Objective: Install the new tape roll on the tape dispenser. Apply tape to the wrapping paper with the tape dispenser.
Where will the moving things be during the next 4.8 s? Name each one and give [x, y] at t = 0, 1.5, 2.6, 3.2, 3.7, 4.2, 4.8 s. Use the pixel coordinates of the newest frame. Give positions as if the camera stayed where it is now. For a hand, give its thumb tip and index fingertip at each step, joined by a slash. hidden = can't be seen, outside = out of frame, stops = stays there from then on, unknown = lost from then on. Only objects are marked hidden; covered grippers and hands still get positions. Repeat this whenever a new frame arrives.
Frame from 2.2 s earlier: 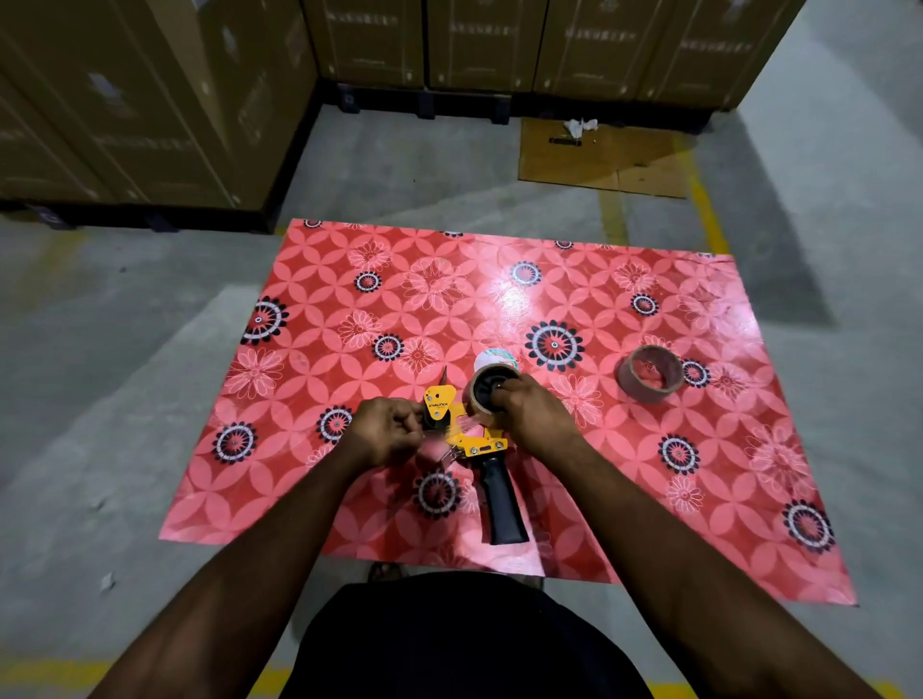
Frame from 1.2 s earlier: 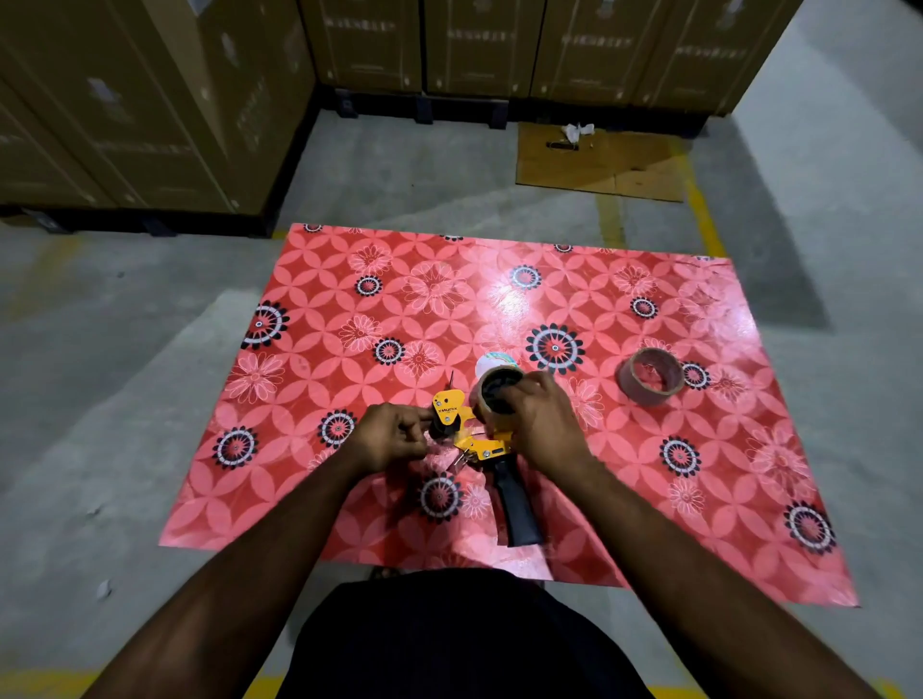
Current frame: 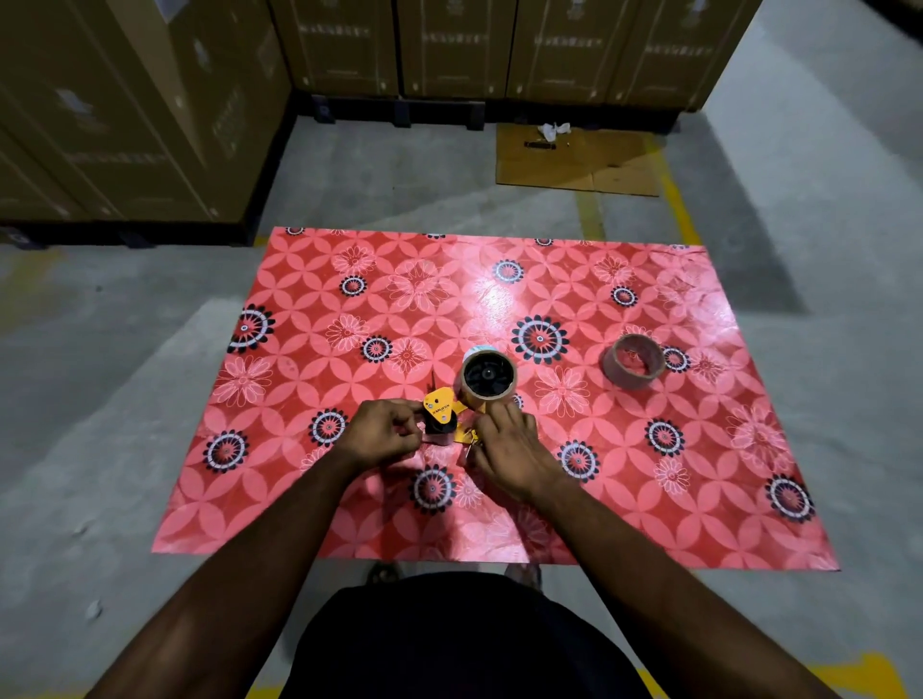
yellow and black tape dispenser: [467, 432] [494, 430] [482, 423] [478, 425] [476, 417] [478, 319] [476, 344]
clear tape roll: [487, 376] [487, 377] [488, 373] [489, 374] [490, 371] [500, 228] [503, 269]
left hand: [409, 444]/[414, 446] [414, 449]/[413, 450] [422, 417]/[426, 423] [398, 418]/[406, 424] [398, 407]/[403, 408] [390, 370]/[399, 367] [396, 343]/[407, 349]
right hand: [474, 446]/[478, 429] [494, 454]/[520, 463] [493, 465]/[482, 457] [500, 429]/[470, 462] [510, 398]/[453, 452] [528, 289]/[449, 360] [490, 332]/[481, 389]

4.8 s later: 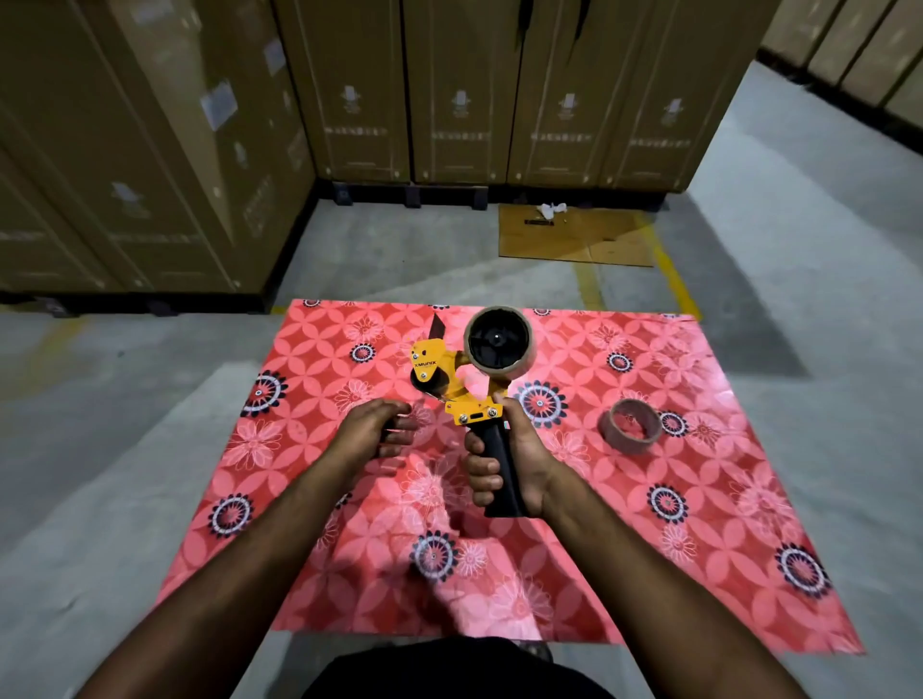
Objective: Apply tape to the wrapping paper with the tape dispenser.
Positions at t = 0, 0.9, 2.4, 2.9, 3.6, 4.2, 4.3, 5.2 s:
yellow and black tape dispenser: [475, 409] [496, 408] [478, 408] [487, 418] [511, 443] [462, 419] [460, 420] [478, 412]
clear tape roll: [499, 340] [511, 348] [492, 339] [498, 348] [521, 371] [480, 362] [477, 365] [501, 370]
left hand: [401, 407]/[411, 414] [410, 399]/[425, 412] [395, 400]/[410, 405] [424, 415]/[437, 415] [439, 435]/[451, 437] [417, 377]/[423, 375] [422, 381]/[428, 376] [456, 357]/[456, 354]
right hand: [488, 397]/[480, 453] [510, 388]/[488, 424] [488, 394]/[497, 404] [496, 413]/[499, 390] [516, 448]/[528, 407] [441, 422]/[484, 391] [439, 425]/[479, 396] [464, 419]/[506, 397]

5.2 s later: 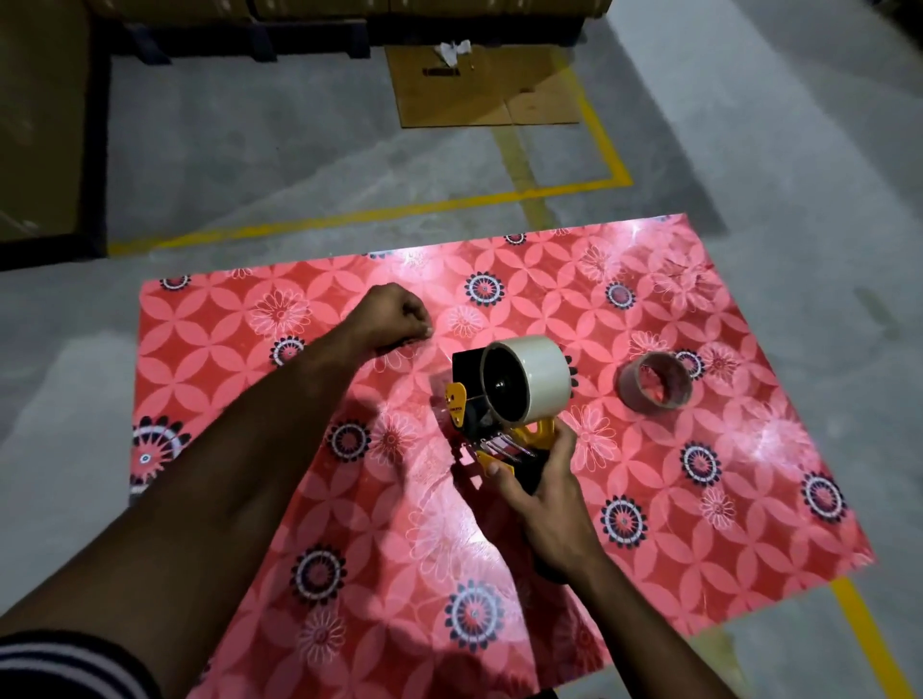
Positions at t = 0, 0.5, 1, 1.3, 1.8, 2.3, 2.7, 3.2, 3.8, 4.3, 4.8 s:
yellow and black tape dispenser: [505, 448] [493, 457] [491, 460] [485, 459] [485, 459] [481, 463] [492, 485] [533, 551] [531, 531] [557, 505] [544, 526]
clear tape roll: [524, 379] [506, 392] [507, 395] [501, 394] [504, 395] [494, 392] [497, 413] [539, 473] [525, 459] [556, 438] [531, 463]
left hand: [428, 336]/[427, 332] [414, 310]/[413, 294] [408, 319]/[413, 301] [422, 334]/[408, 291] [433, 396]/[443, 350] [430, 444]/[446, 400] [436, 464]/[451, 412] [439, 466]/[460, 410] [443, 466]/[467, 419] stops
right hand: [491, 464]/[536, 416] [481, 475]/[521, 427] [478, 477]/[519, 430] [471, 477]/[514, 428] [475, 478]/[517, 428] [471, 478]/[515, 433] [476, 501]/[524, 447] [520, 575]/[566, 524] [513, 546]/[559, 500] [545, 524]/[591, 484] [542, 553]/[575, 505]

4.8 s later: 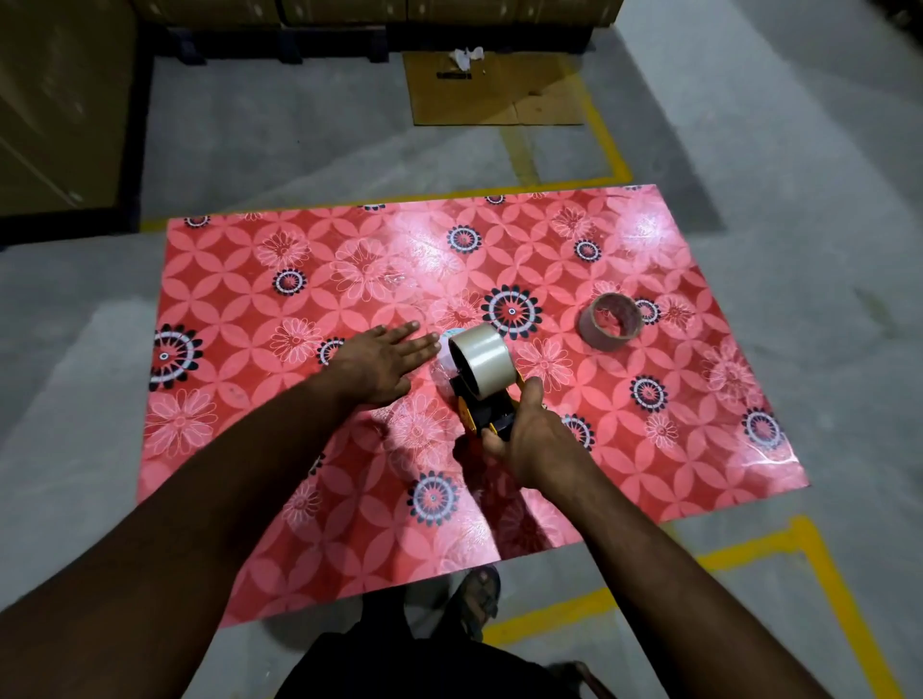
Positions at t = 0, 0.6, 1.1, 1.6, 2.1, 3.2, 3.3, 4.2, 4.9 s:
yellow and black tape dispenser: [490, 412] [518, 394] [489, 404] [616, 432] [605, 439] [474, 377] [483, 372] [543, 380] [544, 373]
clear tape roll: [482, 359] [518, 339] [483, 351] [617, 376] [602, 385] [502, 309] [520, 308] [563, 331] [561, 326]
left hand: [415, 378]/[440, 338] [413, 378]/[438, 339] [415, 379]/[437, 339] [414, 380]/[438, 341] [445, 426]/[455, 379] [391, 443]/[390, 386] [391, 439]/[390, 381] [443, 447]/[435, 394] [452, 445]/[444, 403]
right hand: [486, 433]/[517, 397] [513, 413]/[549, 379] [489, 421]/[523, 381] [620, 436]/[661, 398] [601, 459]/[647, 419] [466, 384]/[492, 366] [486, 365]/[482, 376] [551, 368]/[534, 397] [566, 363]/[556, 376]

